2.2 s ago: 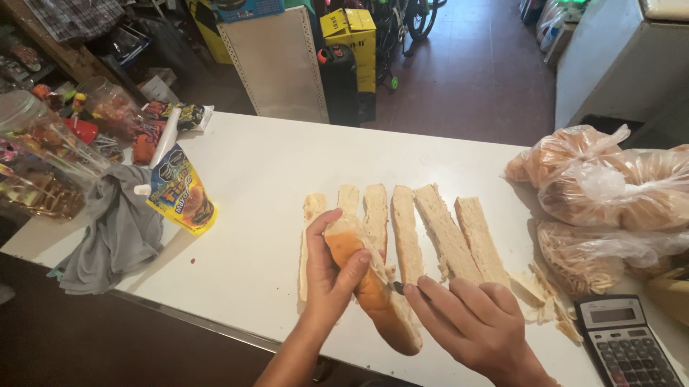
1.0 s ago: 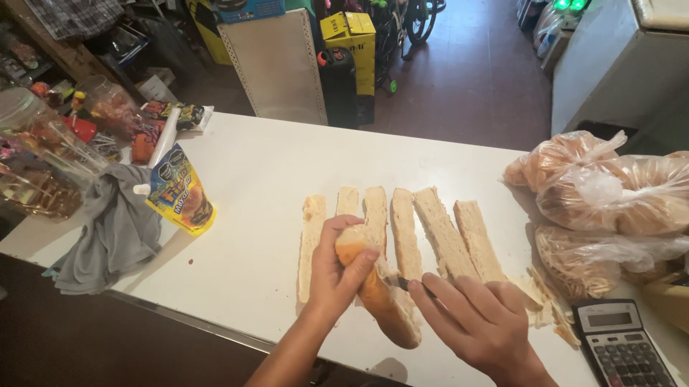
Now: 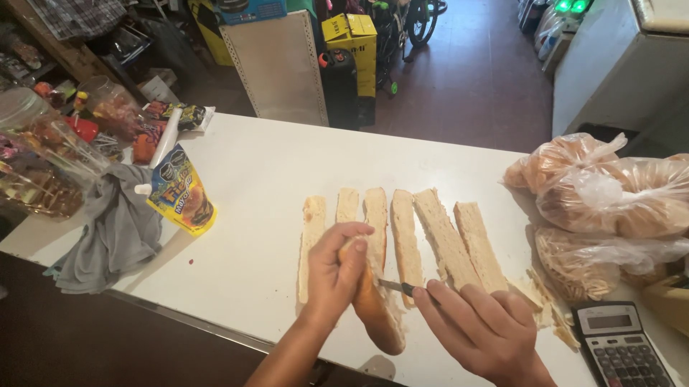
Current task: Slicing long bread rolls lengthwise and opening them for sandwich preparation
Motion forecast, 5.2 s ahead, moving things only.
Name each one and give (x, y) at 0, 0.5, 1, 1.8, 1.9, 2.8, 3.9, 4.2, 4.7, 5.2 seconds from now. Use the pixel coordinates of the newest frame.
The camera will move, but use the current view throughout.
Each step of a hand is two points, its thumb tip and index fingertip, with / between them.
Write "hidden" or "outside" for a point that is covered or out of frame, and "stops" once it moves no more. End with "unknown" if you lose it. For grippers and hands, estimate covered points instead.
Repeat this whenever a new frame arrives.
long bread roll: (372, 299) (364, 288) (364, 269) (364, 276) (362, 278) (371, 271) (371, 279) (371, 275) (379, 284) (383, 296)
black-handled knife: (401, 287) (401, 278) (399, 273) (401, 270) (403, 269) (405, 257) (416, 258) stops
left hand: (360, 240)/(371, 231) (358, 241)/(369, 231) (372, 249)/(369, 227) (368, 267)/(382, 247) (367, 264)/(376, 252) (374, 249)/(372, 235) (375, 254)/(375, 245) (367, 250)/(370, 227) (383, 261)/(379, 242) (387, 265)/(384, 247)
right hand: (427, 302)/(421, 294) (426, 289)/(420, 285) (426, 281)/(419, 279) (430, 280)/(424, 282) (432, 279)/(429, 281) (429, 266)/(427, 269) (440, 271)/(443, 271) (435, 272)/(437, 275) stops

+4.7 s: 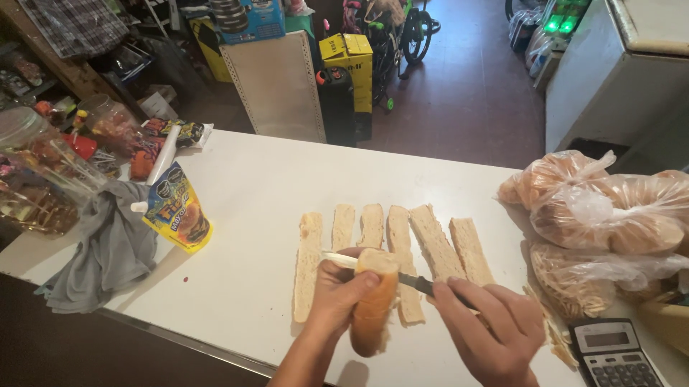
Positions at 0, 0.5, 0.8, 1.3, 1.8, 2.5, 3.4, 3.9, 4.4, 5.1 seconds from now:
long bread roll: (374, 301) (377, 313) (359, 307) (370, 310) (402, 299) (520, 327) (480, 322) (327, 315) (255, 263) (246, 255)
black-handled knife: (407, 279) (409, 280) (412, 284) (451, 258) (464, 274) (665, 347) (563, 284) (387, 249) (284, 211) (253, 292)
left hand: (377, 277)/(373, 258) (382, 282)/(378, 264) (375, 287)/(370, 261) (386, 281)/(383, 264) (391, 271)/(396, 252) (397, 286)/(403, 280) (496, 349)/(471, 287) (311, 316)/(305, 284) (249, 256)/(236, 238) (228, 320)/(238, 287)
right hand: (431, 293)/(435, 292) (428, 293)/(432, 292) (441, 298)/(446, 297) (481, 281)/(481, 271) (406, 310)/(435, 304) (532, 342)/(563, 345) (497, 308)/(515, 315) (347, 290)/(364, 294) (261, 245)/(279, 237) (237, 322)/(248, 297)

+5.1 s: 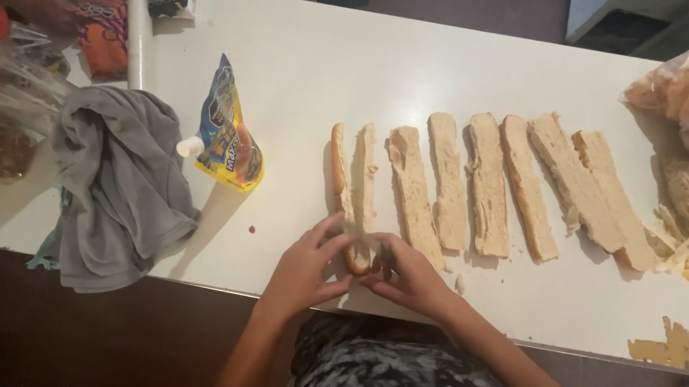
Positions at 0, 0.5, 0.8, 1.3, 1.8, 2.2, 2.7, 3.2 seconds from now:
long bread roll: (353, 197) (354, 186) (351, 190) (358, 186) (371, 181) stops
black-handled knife: (375, 245) (357, 254) (362, 239) (490, 272) (580, 246) (601, 231) (663, 248) outside
sliced bread roll half: (577, 183) (577, 183) (577, 183) (577, 183) (577, 183) (600, 180) (604, 192) (604, 192)
left hand: (352, 282)/(356, 242) (354, 265)/(351, 241) (351, 266)/(332, 240) (384, 254)/(365, 206) (414, 276)/(402, 223) (502, 272)/(508, 233) (462, 276)/(455, 232) (456, 266)/(451, 231)
right hand: (364, 283)/(370, 252) (367, 267)/(382, 252) (383, 264)/(399, 253) (463, 285)/(479, 282) (585, 278)/(586, 276) (616, 250)/(632, 223) (663, 243)/(654, 248) outside

